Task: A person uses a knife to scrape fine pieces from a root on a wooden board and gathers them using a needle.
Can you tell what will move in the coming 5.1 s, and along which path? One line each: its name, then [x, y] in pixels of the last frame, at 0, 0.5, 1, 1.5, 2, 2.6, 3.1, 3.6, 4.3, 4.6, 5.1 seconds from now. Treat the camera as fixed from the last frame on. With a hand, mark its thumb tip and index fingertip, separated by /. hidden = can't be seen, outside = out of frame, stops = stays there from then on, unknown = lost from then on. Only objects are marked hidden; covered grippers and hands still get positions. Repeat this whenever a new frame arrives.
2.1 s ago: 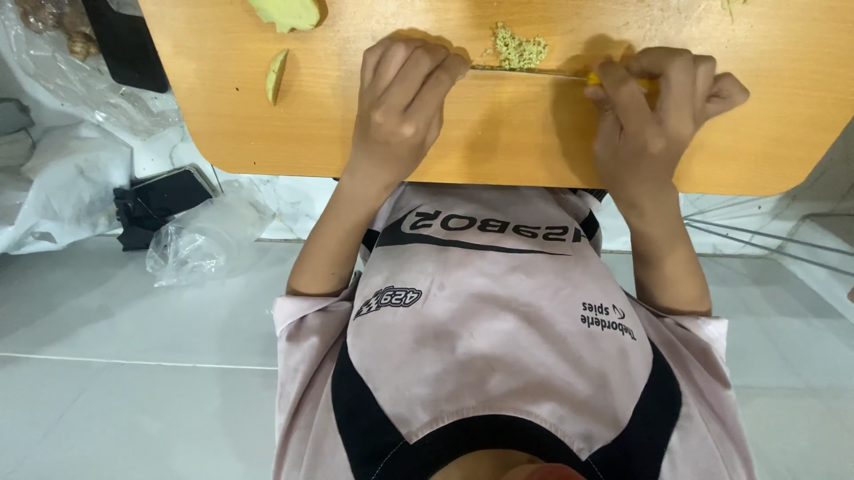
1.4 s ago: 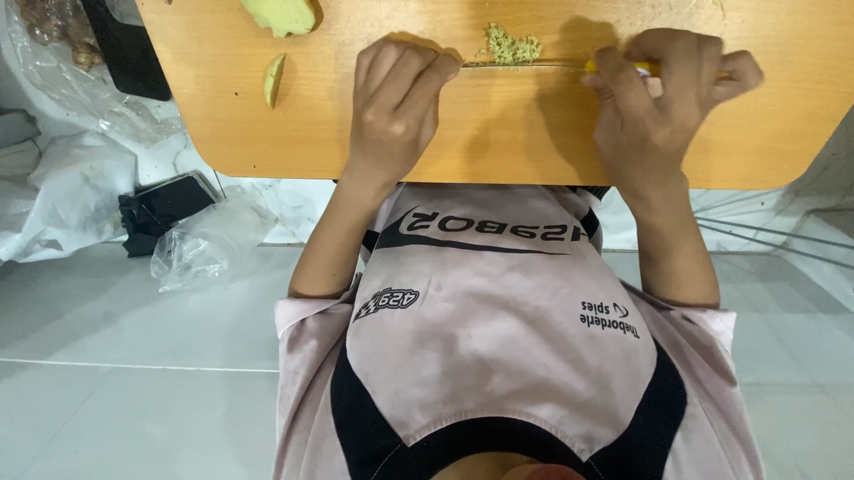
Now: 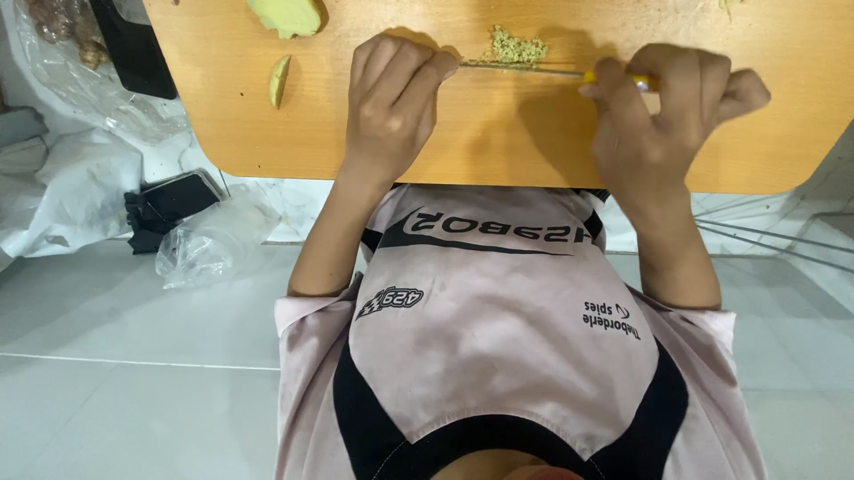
yellow-handled knife: [579, 75] [578, 59] [572, 63] [579, 64] [580, 55] [581, 61] [576, 56] [577, 55] [575, 63] [571, 76] [575, 58]
left hand: [448, 58]/[459, 56] [445, 63]/[456, 62] [450, 54]/[458, 54] [451, 55]/[459, 56] [463, 52]/[457, 63] [465, 48]/[460, 63] [465, 51]/[461, 61] [462, 44]/[459, 55] [459, 51]/[457, 64] stops
right hand: [596, 48]/[597, 69] [599, 43]/[597, 56] [580, 51]/[597, 60] [586, 45]/[599, 53] [591, 41]/[600, 45] [585, 48]/[606, 57] [583, 49]/[595, 52] [586, 47]/[601, 54] [576, 55]/[600, 54] [571, 63]/[591, 70] [574, 45]/[595, 58]

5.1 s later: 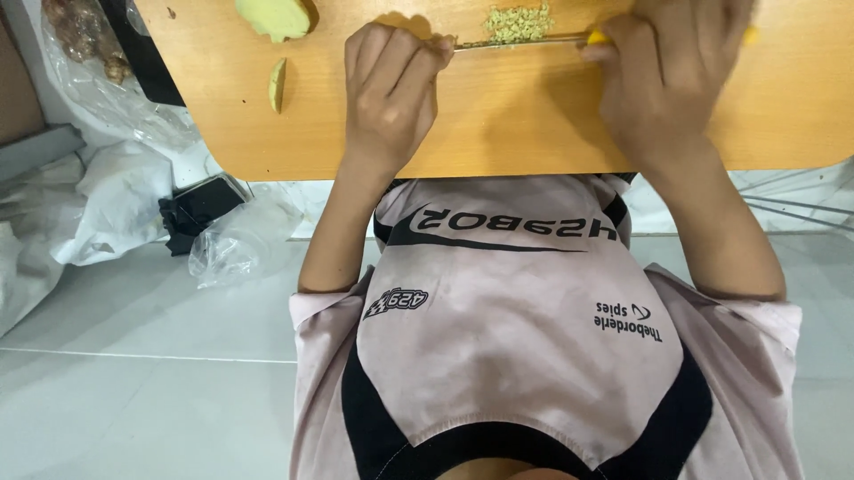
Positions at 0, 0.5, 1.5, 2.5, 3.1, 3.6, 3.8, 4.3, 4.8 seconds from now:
left hand: [448, 42]/[448, 51] [448, 42]/[454, 47] [461, 51]/[453, 55] [462, 46]/[456, 61] [446, 33]/[449, 41] [458, 27]/[448, 44] [442, 41]/[453, 48] [453, 33]/[446, 52] [442, 43]/[442, 53]
right hand: [581, 22]/[605, 34] [577, 22]/[601, 32] [574, 28]/[606, 33] [594, 12]/[603, 13] [592, 5]/[613, 25] [591, 6]/[602, 4] [599, 2]/[609, 20] [576, 4]/[600, 23] [573, 10]/[590, 16]

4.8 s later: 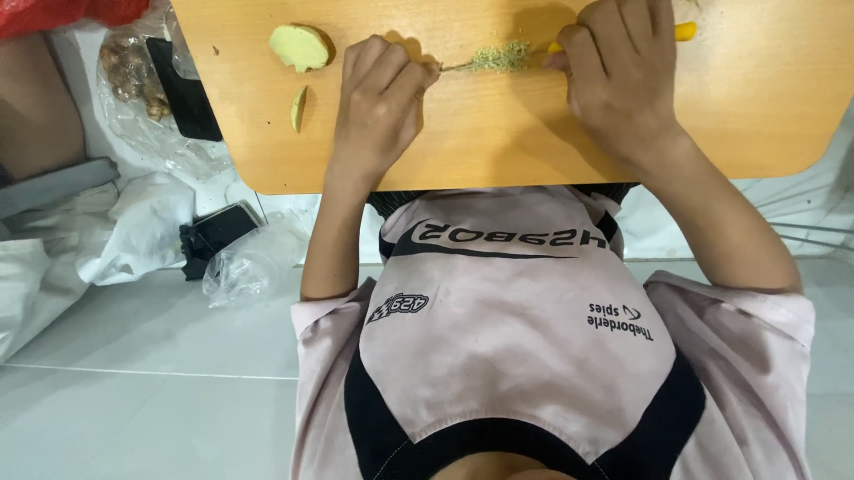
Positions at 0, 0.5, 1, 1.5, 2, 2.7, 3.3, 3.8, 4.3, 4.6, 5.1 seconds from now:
left hand: [432, 68]/[432, 76] [436, 52]/[433, 67] [438, 66]/[436, 75] [438, 61]/[437, 74] [437, 63]/[439, 69] [440, 61]/[436, 75] [440, 60]/[440, 68] [441, 65]/[449, 63] [445, 63]/[449, 55] [451, 60]/[451, 55] [451, 54]/[451, 49]
right hand: [547, 36]/[561, 41] [551, 30]/[559, 30] [556, 39]/[566, 43] [554, 47]/[567, 49] [560, 36]/[563, 36] [569, 32]/[568, 34] [580, 26]/[571, 34] [570, 21]/[566, 33] [558, 27]/[569, 33] [560, 21]/[568, 28] [563, 8]/[567, 23]

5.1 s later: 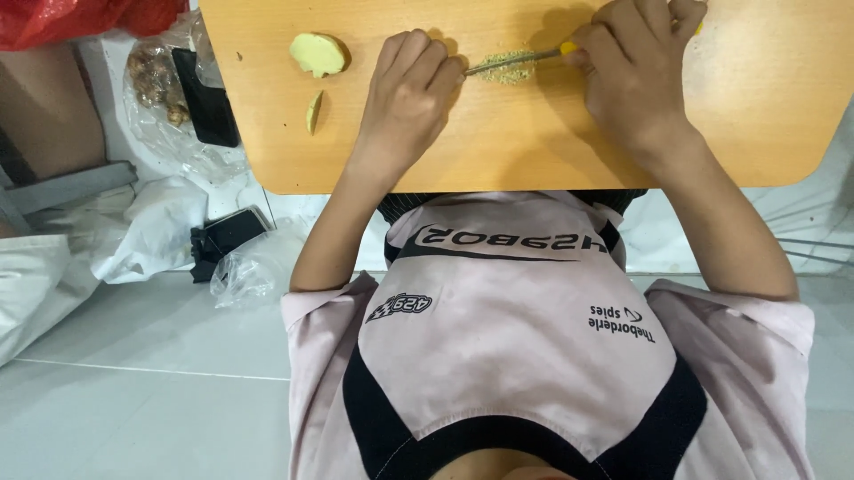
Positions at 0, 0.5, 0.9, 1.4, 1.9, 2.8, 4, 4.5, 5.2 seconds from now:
left hand: [463, 68]/[463, 63] [459, 44]/[458, 44] [458, 47]/[458, 46] [455, 66]/[457, 64] [455, 64]/[451, 70] [459, 67]/[456, 69] [459, 67]/[458, 71] [463, 63]/[464, 65] [456, 68]/[456, 76]
right hand: [568, 29]/[572, 42] [570, 24]/[579, 27] [566, 27]/[577, 31] [573, 29]/[574, 33] [570, 35]/[578, 42] [570, 53]/[578, 59] [577, 43]/[581, 39] [580, 63]/[585, 60] [579, 48]/[584, 64]

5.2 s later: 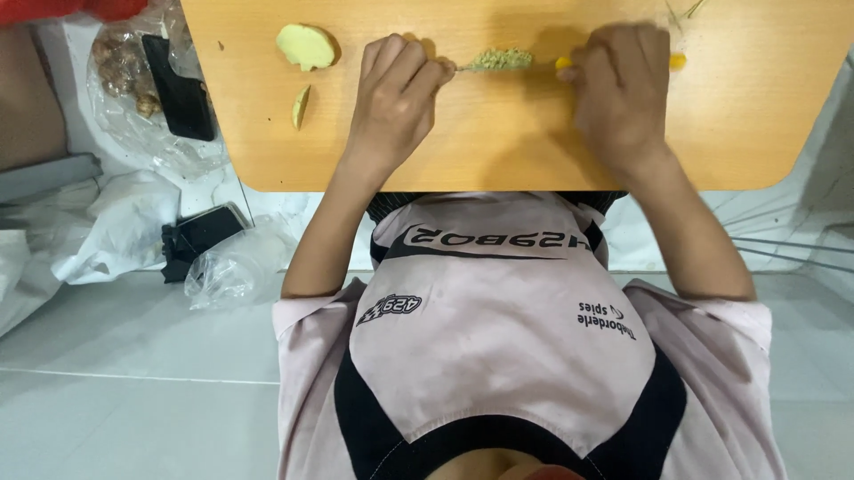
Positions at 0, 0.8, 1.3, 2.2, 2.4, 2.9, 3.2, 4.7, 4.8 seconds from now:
yellow-handled knife: [550, 64] [548, 66] [550, 62] [556, 51] [553, 41] [552, 45] [546, 44] [542, 58] [542, 58]
left hand: [446, 67]/[446, 75] [446, 66]/[444, 75] [450, 63]/[446, 69] [453, 49]/[448, 60] [452, 36]/[448, 43] [447, 44]/[451, 52] [446, 45]/[446, 57] [501, 92]/[480, 29] [512, 95]/[494, 30]
right hand: [569, 51]/[573, 67] [563, 46]/[571, 63] [563, 44]/[572, 58] [568, 32]/[575, 37] [559, 23]/[574, 28] [574, 29]/[571, 37] [564, 29]/[564, 37] [560, 56]/[571, 65] [561, 52]/[570, 62]

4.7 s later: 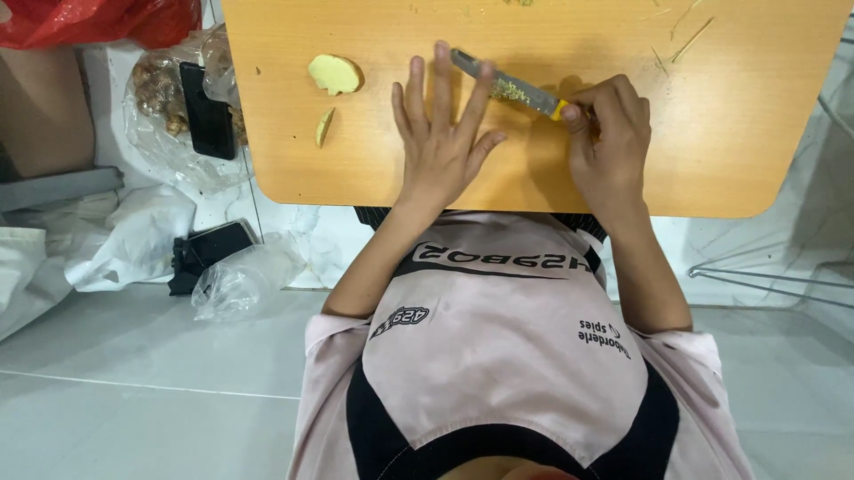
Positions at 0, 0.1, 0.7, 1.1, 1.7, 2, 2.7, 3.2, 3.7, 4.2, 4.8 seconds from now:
yellow-handled knife: [544, 101] [544, 101] [540, 89] [550, 71] [581, 69] [546, 102] [636, 132] [622, 111] [636, 80] [586, 36] [591, 43]
left hand: [506, 128]/[488, 71] [516, 131]/[501, 74] [520, 134]/[532, 92] [502, 121]/[496, 119] [482, 105]/[496, 101] [566, 163]/[572, 121] [512, 120]/[499, 69] [490, 93]/[500, 81] [488, 106]/[503, 88] [477, 98]/[489, 74] [470, 115]/[450, 73]
right hand: [560, 100]/[570, 108] [562, 96]/[569, 105] [559, 93]/[568, 97] [566, 72]/[573, 70] [594, 81]/[616, 76] [578, 119]/[581, 96] [635, 143]/[674, 136] [648, 122]/[646, 138] [666, 93]/[647, 110] [602, 45]/[606, 30] [605, 39]/[605, 27]

